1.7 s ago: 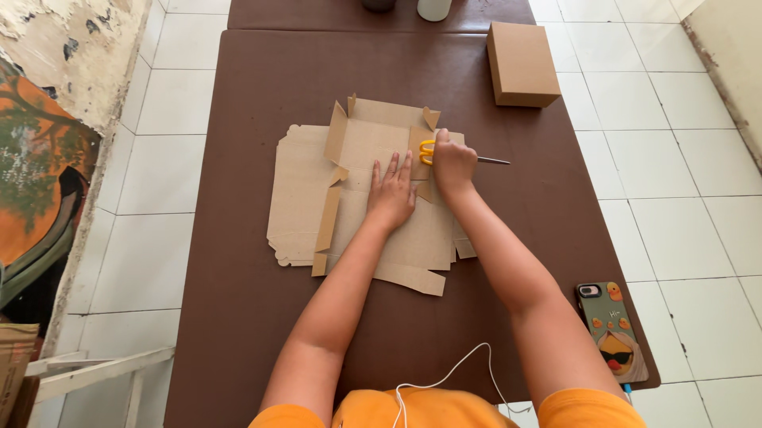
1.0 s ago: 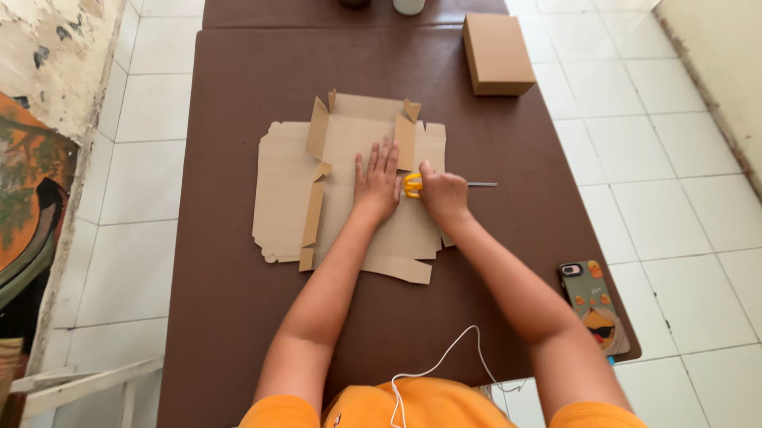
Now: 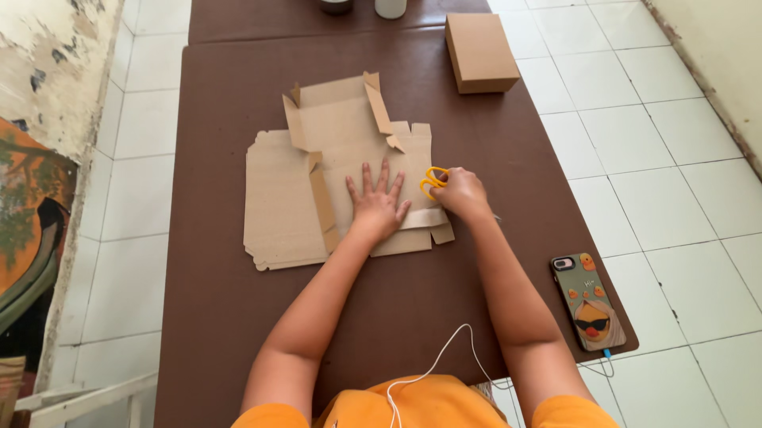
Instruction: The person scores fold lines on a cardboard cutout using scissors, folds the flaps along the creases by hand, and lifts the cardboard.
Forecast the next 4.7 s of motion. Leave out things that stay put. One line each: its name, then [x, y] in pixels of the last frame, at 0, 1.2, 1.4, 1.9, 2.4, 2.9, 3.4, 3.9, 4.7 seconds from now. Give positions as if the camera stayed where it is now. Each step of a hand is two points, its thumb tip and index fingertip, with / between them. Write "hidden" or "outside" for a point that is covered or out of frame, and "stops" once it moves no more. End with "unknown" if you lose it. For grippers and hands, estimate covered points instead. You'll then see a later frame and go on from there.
yellow-handled scissors: [438, 185] [423, 197] [417, 199] [415, 148] [422, 190] [414, 177] [411, 150] [416, 198] [408, 147]
left hand: [409, 205]/[401, 172] [400, 171]/[394, 145] [400, 169]/[393, 143] [397, 169]/[395, 144] [398, 170]/[396, 145] [394, 171]/[392, 145] stops
right hand: [432, 190]/[443, 179] [423, 201]/[431, 193] [426, 188]/[427, 191] [425, 137]/[426, 131] [430, 188]/[433, 182] [423, 167]/[423, 167] [423, 140]/[423, 141] [424, 194]/[426, 191] [420, 135]/[420, 138]

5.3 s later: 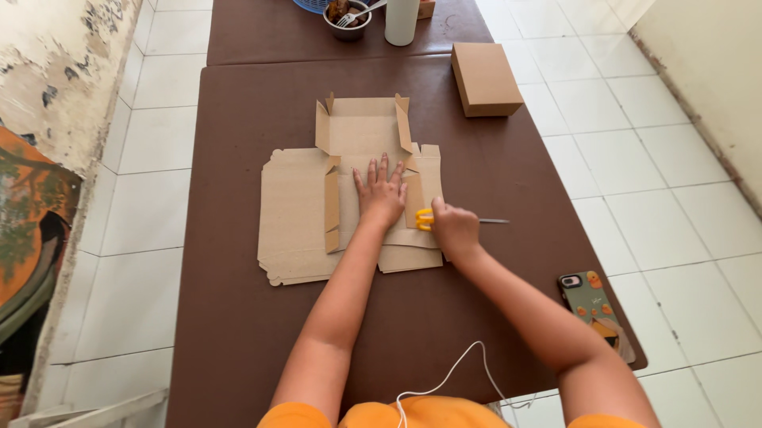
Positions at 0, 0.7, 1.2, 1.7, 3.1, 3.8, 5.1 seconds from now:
yellow-handled scissors: [430, 219] [421, 179] [423, 174] [433, 219] [430, 219] [451, 225] [450, 228]
left hand: [404, 185]/[399, 161] [403, 187]/[398, 163] [403, 189]/[399, 165] [404, 190]/[399, 166] [406, 191]/[407, 171] [420, 253]/[419, 199] [423, 228]/[419, 192]
right hand: [439, 213]/[439, 211] [430, 171]/[429, 165] [436, 164]/[435, 164] [436, 219]/[442, 209] [441, 211]/[440, 207] [444, 228]/[458, 216] [439, 238]/[443, 217]

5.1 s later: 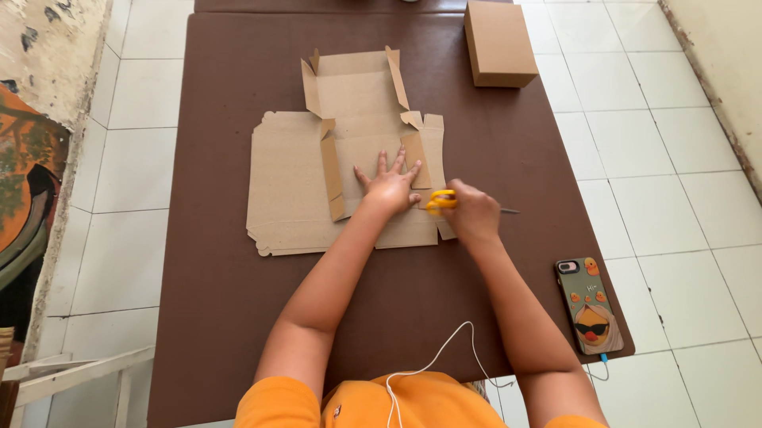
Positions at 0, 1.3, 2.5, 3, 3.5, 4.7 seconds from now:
yellow-handled scissors: [448, 201] [436, 180] [431, 154] [438, 196] [451, 175] [455, 168]
right hand: [436, 212]/[441, 189] [449, 170]/[448, 171] [444, 145]/[444, 143] [448, 188]/[449, 185] [440, 177]/[460, 170] [442, 173]/[471, 152]

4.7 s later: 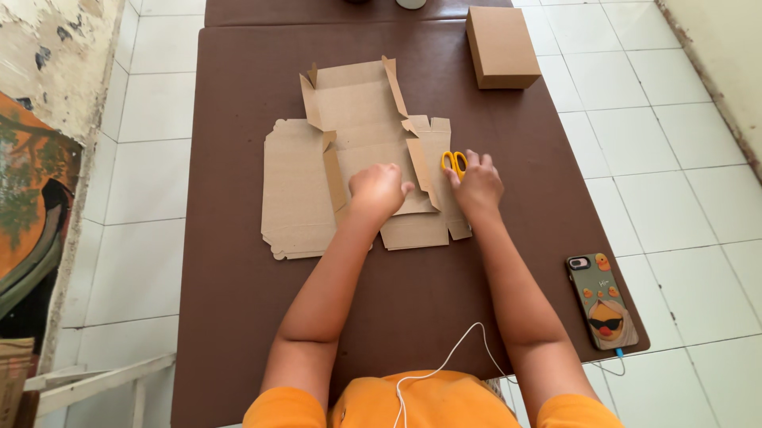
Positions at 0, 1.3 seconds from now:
yellow-handled scissors: [456, 170] [458, 188]
cardboard box cutout with folded flaps: [366, 139] [351, 58]
left hand: [411, 182]/[391, 181] [441, 165]/[427, 145]
right hand: [443, 175]/[471, 155] [451, 130]/[453, 125]

